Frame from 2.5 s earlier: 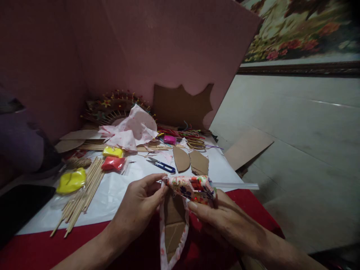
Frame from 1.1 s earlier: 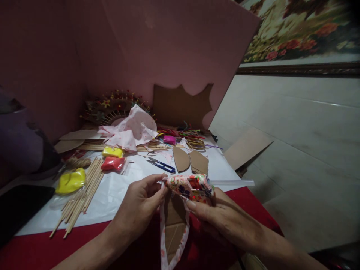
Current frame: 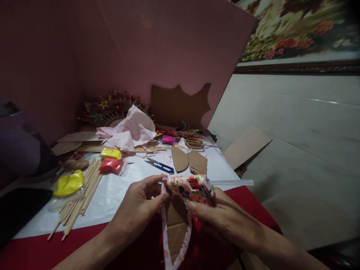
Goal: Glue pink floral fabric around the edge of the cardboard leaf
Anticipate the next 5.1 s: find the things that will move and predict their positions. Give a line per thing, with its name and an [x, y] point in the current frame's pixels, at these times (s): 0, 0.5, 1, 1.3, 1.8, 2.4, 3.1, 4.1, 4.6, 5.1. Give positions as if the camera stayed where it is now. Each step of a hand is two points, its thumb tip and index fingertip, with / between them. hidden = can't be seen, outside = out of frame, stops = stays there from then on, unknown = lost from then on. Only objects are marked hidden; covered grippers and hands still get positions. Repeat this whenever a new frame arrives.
cardboard leaf edged with pink floral fabric: [177, 225] [176, 225] [177, 226] [176, 222] [176, 220] [176, 213] [186, 215] [180, 213] [184, 219] [180, 211]
floral-patterned hot glue gun: [194, 187] [194, 188] [196, 187] [222, 161] [201, 171] [206, 171] stops
left hand: [173, 194]/[176, 180] [173, 193]/[174, 178] [173, 193]/[174, 181] [172, 190]/[169, 179] [172, 190]/[169, 179] [170, 188]/[172, 173] [168, 194]/[176, 176] [170, 179]/[168, 197] [174, 188]/[171, 202] [166, 176]/[167, 190]
right hand: [189, 202]/[182, 206] [188, 205]/[181, 210] [190, 202]/[187, 210] [212, 172]/[219, 192] [206, 178]/[203, 172] [168, 179]/[170, 185] [175, 175]/[173, 185] [172, 179]/[173, 190] [171, 176]/[176, 189] [172, 186]/[175, 187]

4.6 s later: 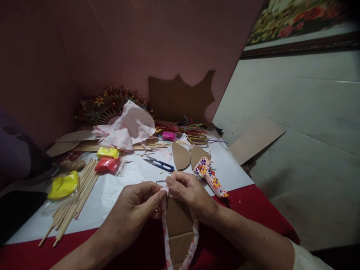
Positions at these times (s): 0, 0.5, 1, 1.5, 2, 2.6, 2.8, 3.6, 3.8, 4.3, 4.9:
cardboard leaf edged with pink floral fabric: [180, 229] [176, 219] [177, 221] [179, 219] [178, 219] [177, 211] [178, 215] [168, 225] [167, 225] [168, 226] [169, 228]
left hand: [170, 192]/[166, 207] [160, 179]/[162, 194] [163, 185]/[164, 196] [162, 179]/[165, 199] [159, 178]/[164, 195] [150, 179]/[160, 186] [147, 176]/[146, 198] [169, 197]/[177, 187] [168, 198]/[176, 189] [167, 198]/[175, 190] [169, 201]/[179, 190]
right hand: [166, 179]/[173, 192] [166, 191]/[172, 190] [167, 194]/[173, 195] [168, 191]/[172, 193] [168, 192]/[172, 193] [182, 216]/[174, 214] [187, 221]/[178, 216] [176, 195]/[167, 184] [175, 198]/[161, 184] [175, 196]/[162, 188] [174, 201]/[163, 195]

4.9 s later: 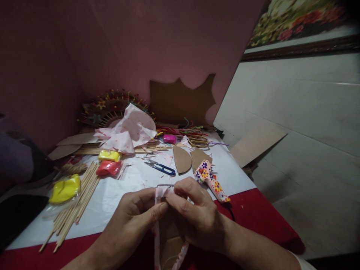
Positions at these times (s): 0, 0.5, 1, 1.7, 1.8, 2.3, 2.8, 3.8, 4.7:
cardboard leaf edged with pink floral fabric: [170, 235] [169, 234] [169, 231] [191, 209] [195, 202] [209, 210] [203, 209] [213, 220] [208, 215]
left hand: [170, 207]/[180, 196] [169, 206]/[180, 196] [170, 197]/[174, 198] [190, 181]/[188, 181] [196, 176]/[191, 178] [203, 172]/[193, 180] [184, 169]/[188, 180] [186, 181]/[187, 181] [179, 173]/[182, 182]
right hand: [175, 207]/[164, 200] [174, 210]/[164, 198] [179, 201]/[166, 190] [187, 167]/[183, 178] [190, 168]/[185, 172] [198, 178]/[194, 181] [192, 173]/[190, 179] [191, 181]/[187, 184] [193, 176]/[192, 179]

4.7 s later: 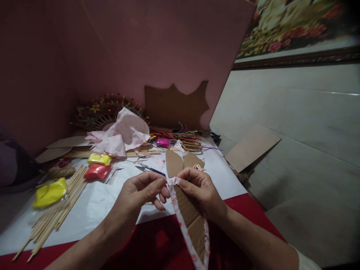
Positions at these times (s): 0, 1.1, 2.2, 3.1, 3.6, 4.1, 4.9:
cardboard leaf edged with pink floral fabric: [191, 221] [211, 226] [189, 222] [154, 211] [158, 229] [159, 242] [160, 249]
floral-patterned hot glue gun: [198, 169] [198, 169] [198, 169] [199, 179] [210, 199] [188, 227] [190, 226]
left hand: [164, 177]/[168, 186] [170, 196]/[173, 187] [170, 189]/[172, 188] [155, 176]/[154, 165] [164, 189]/[171, 179] [171, 196]/[176, 186] [171, 200]/[180, 193]
right hand: [178, 181]/[178, 184] [174, 192]/[175, 199] [178, 182]/[177, 186] [201, 184]/[200, 177] [205, 214]/[206, 229] [197, 234]/[190, 221] [199, 231]/[194, 226]

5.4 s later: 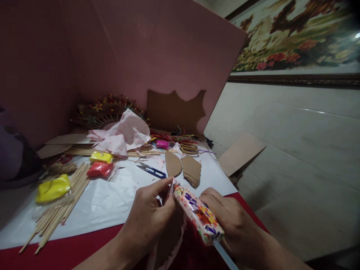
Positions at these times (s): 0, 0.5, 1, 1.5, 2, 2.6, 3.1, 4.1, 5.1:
cardboard leaf edged with pink floral fabric: [170, 235] [171, 234] [170, 234] [169, 231] [169, 233] [170, 234] [170, 234] [166, 227] [173, 240]
floral-patterned hot glue gun: [198, 213] [198, 213] [200, 210] [207, 206] [198, 210] [199, 211] [200, 210] [195, 180] [199, 175]
left hand: [180, 194]/[185, 190] [180, 194]/[186, 189] [181, 193]/[187, 193] [181, 195]/[188, 185] [180, 192]/[187, 182] [181, 193]/[188, 186] [180, 193]/[189, 183] [178, 189]/[182, 180] [189, 198]/[183, 177]
right hand: [205, 219]/[201, 220] [204, 219]/[202, 220] [207, 219]/[202, 219] [209, 216]/[204, 210] [204, 216]/[198, 215] [205, 216]/[201, 217] [204, 217]/[201, 215] [203, 188]/[197, 182] [181, 191]/[186, 199]

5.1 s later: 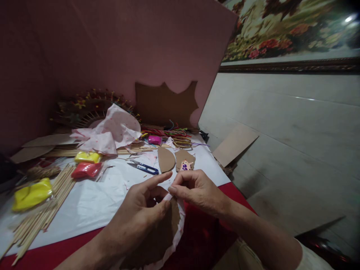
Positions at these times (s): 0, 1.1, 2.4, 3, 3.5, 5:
cardboard leaf edged with pink floral fabric: [160, 238] [161, 235] [163, 230] [159, 218] [157, 222] [147, 204]
left hand: [176, 195]/[173, 173] [173, 193]/[171, 173] [175, 195]/[176, 176] [164, 183]/[162, 167] [163, 184]/[162, 170] [147, 170]/[139, 160]
right hand: [168, 188]/[174, 196] [204, 251]/[184, 207] [174, 185]/[181, 193] [199, 174]/[178, 184] [191, 174]/[185, 184] [159, 195]/[168, 213]

